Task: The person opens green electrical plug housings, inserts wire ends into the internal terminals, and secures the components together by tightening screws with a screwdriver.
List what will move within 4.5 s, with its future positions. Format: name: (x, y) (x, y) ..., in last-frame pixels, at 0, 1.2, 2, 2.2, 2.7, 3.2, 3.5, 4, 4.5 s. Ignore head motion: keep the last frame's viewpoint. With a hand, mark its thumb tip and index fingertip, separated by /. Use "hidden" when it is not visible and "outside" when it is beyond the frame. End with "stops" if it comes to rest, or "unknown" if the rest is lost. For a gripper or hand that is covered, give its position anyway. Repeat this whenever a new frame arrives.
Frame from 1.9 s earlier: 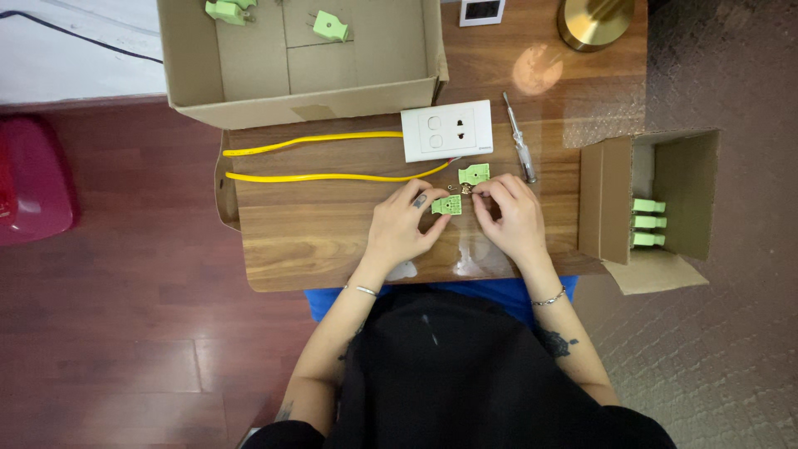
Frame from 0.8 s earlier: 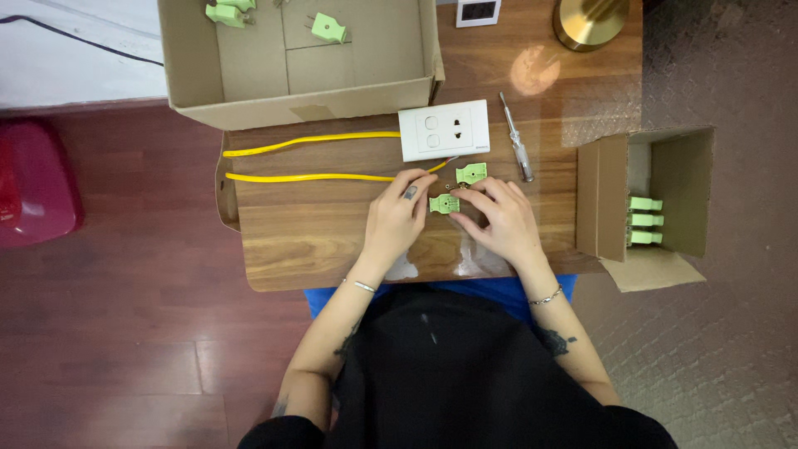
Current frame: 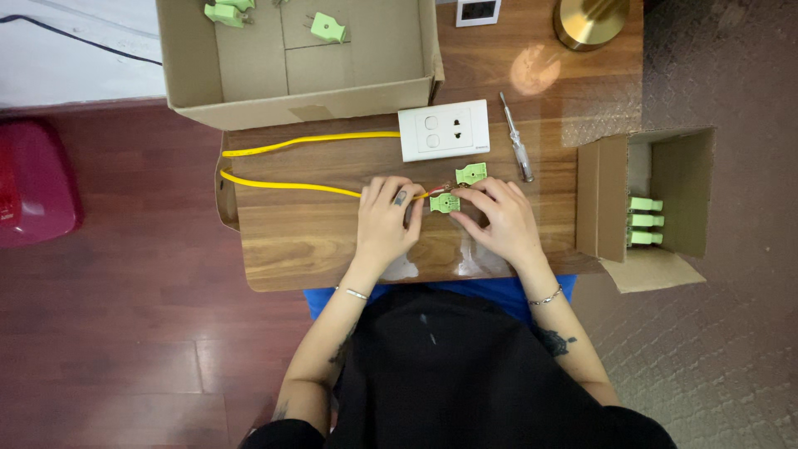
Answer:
right hand: (453, 212)/(454, 193) (454, 211)/(454, 192) (454, 210)/(455, 192) (454, 210)/(455, 192) (453, 210)/(455, 192) (457, 207)/(459, 192) (472, 195)/(472, 193) (476, 194)/(475, 192) (466, 204)/(463, 206)

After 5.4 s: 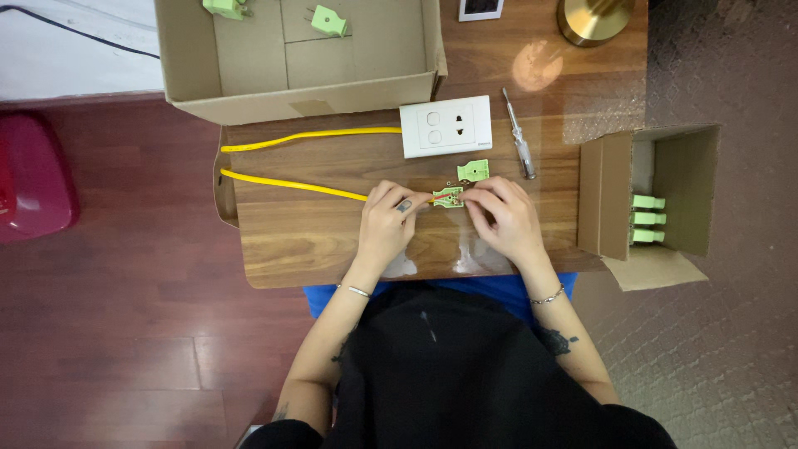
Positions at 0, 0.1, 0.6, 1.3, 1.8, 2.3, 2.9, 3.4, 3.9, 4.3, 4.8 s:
right hand: (468, 201)/(464, 199) (473, 194)/(466, 191) (474, 190)/(469, 186) (474, 186)/(471, 185) (475, 188)/(473, 185) (471, 190)/(470, 191) (474, 190)/(466, 194) (461, 198)/(461, 194) stops

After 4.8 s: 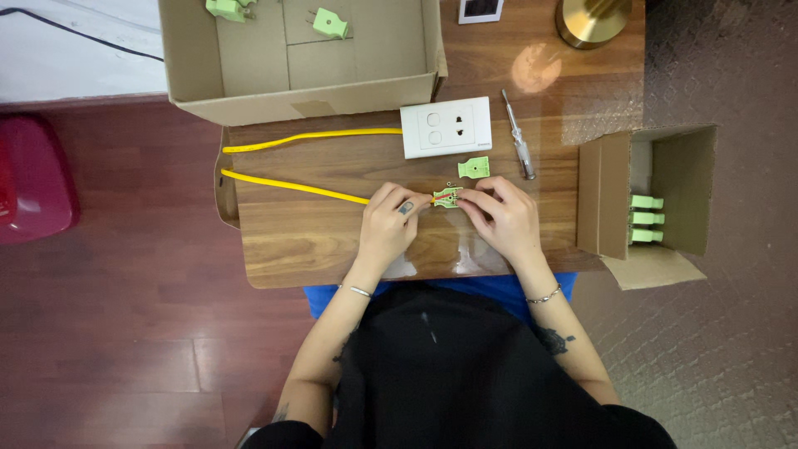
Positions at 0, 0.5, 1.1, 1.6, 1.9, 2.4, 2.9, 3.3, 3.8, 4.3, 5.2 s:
green plug housing cover: (474, 168) (473, 168) (472, 171) (479, 172) (478, 171) (474, 174) (469, 179) (452, 197) stops
left hand: (425, 198)/(432, 200) (420, 199)/(431, 201) (422, 200)/(432, 200) (423, 199)/(432, 201) (422, 199)/(431, 201) (415, 199)/(432, 200) (421, 197)/(431, 201) (421, 198)/(431, 201) (422, 198)/(431, 200) (425, 201)/(431, 201) (447, 209)/(446, 198)
right hand: (462, 197)/(460, 195) (484, 184)/(469, 174) (478, 187)/(476, 179) (491, 177)/(487, 166) (485, 180)/(485, 162) (477, 184)/(485, 161) (470, 192)/(474, 169) (457, 208)/(458, 186) (454, 208)/(452, 188) (454, 208)/(453, 189) (455, 208)/(456, 197)

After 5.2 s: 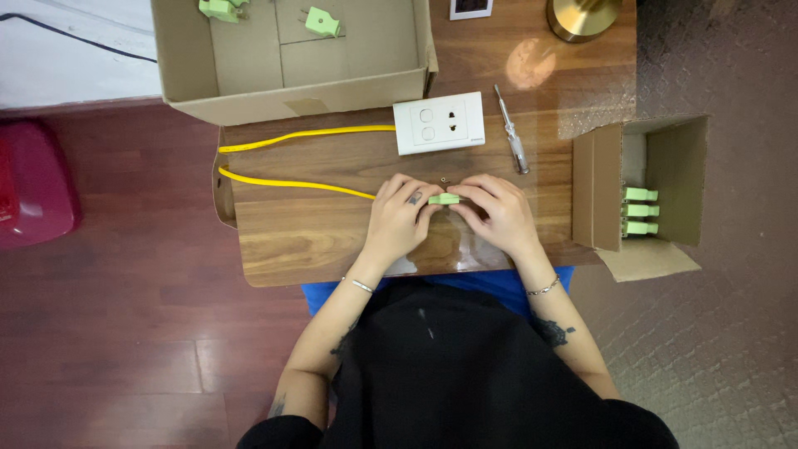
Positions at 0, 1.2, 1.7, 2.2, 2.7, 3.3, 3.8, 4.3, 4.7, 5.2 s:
left hand: (441, 204)/(440, 193) (437, 205)/(437, 207) (425, 187)/(443, 185) (420, 191)/(439, 184) (415, 190)/(428, 184) (425, 184)/(422, 184) (425, 188)/(423, 185) (441, 198)/(443, 194) stops

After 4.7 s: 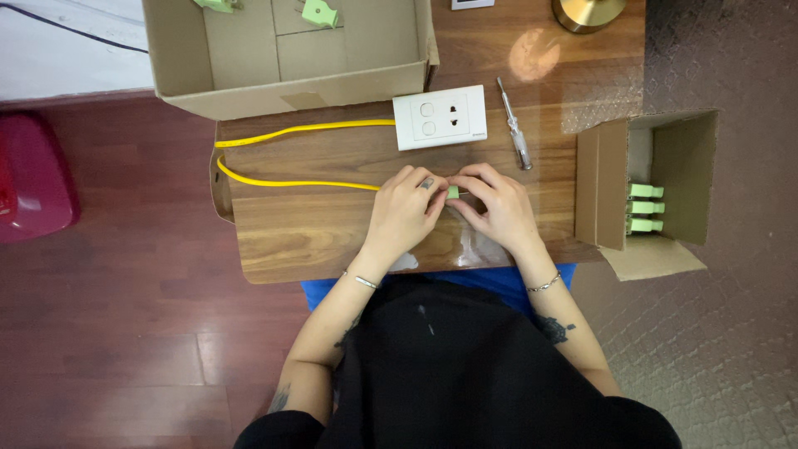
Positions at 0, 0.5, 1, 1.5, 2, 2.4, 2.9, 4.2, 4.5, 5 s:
green plug housing base: (451, 192) (450, 190) (450, 189) (448, 191) (445, 193) (450, 196) (432, 177) stops
green plug housing cover: (451, 195) (451, 192) (451, 193) (451, 193) (447, 197) (451, 198) (435, 180) stops
metal plug prong: hidden hidden hidden hidden hidden (466, 202) (450, 167) hidden hidden (453, 162)
metal plug prong: hidden hidden hidden hidden hidden (466, 196) (445, 162) hidden hidden (448, 156)
left hand: (441, 196)/(443, 190) (441, 201)/(441, 196) (438, 201)/(438, 198) (431, 204)/(440, 195) (429, 204)/(440, 197) (435, 203)/(440, 197) (433, 193)/(429, 177) stops
right hand: (451, 200)/(451, 183) (450, 199)/(449, 182) (450, 199)/(448, 183) (451, 200)/(449, 184) (450, 204)/(450, 187) (452, 209)/(455, 190) (461, 186)/(460, 171) (440, 178)/(445, 181) (437, 178)/(443, 179) (458, 167)/(463, 162)

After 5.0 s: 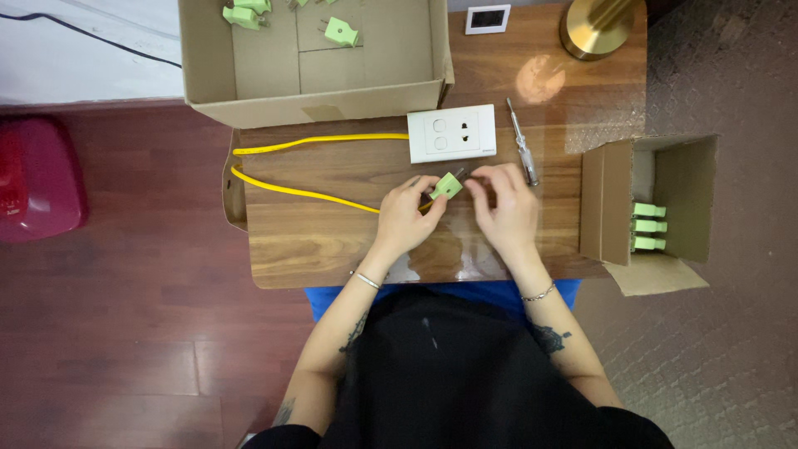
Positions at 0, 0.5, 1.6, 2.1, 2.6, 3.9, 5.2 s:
clear-handled screwdriver: (522, 145) (523, 147) (483, 210) stops
right hand: (468, 181)/(473, 176) (523, 168)/(540, 166) (492, 216)/(497, 216) (488, 220)/(494, 216) (486, 214)/(489, 205) stops

